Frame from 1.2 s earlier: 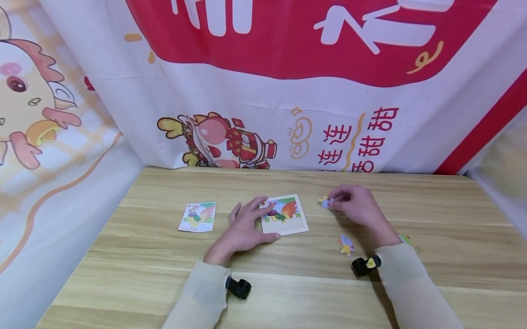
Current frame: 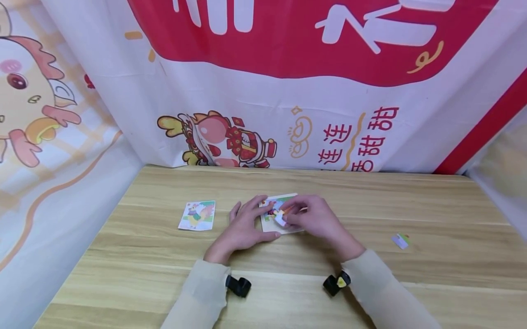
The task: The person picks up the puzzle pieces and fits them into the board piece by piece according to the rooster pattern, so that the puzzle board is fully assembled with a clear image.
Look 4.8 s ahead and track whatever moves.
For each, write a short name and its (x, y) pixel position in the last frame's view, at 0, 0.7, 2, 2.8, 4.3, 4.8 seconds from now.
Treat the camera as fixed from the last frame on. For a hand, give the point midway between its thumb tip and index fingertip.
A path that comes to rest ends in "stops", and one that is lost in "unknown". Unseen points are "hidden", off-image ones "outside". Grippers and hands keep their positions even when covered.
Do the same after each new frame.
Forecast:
lavender and yellow puzzle piece: (280, 217) (273, 219) (272, 223) stops
right hand: (280, 214) (272, 221) (270, 224) (270, 224) (319, 229) (338, 241)

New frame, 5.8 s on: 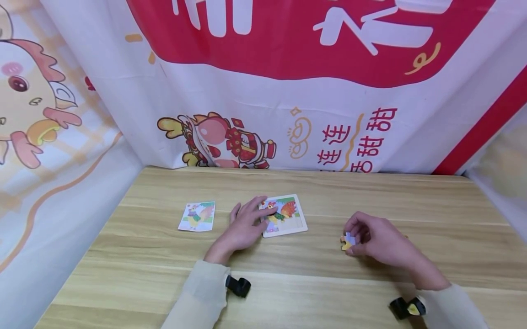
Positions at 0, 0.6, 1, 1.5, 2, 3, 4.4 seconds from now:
blue and yellow puzzle piece: (348, 241) (348, 241) (333, 232) (309, 223) (286, 220) (281, 222) (282, 225)
right hand: (340, 241) (342, 234) (332, 224) (307, 217) (286, 216) (283, 220) (282, 223)

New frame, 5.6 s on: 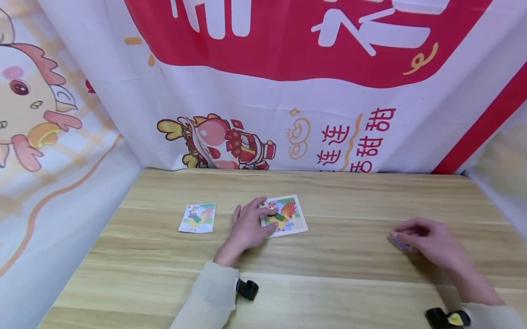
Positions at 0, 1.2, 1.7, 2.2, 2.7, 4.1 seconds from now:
green and lavender puzzle piece: (399, 241) (403, 239) (358, 227) (305, 222) (297, 221) hidden
right hand: (387, 230) (399, 237) (352, 220) (304, 214) (292, 215) unknown

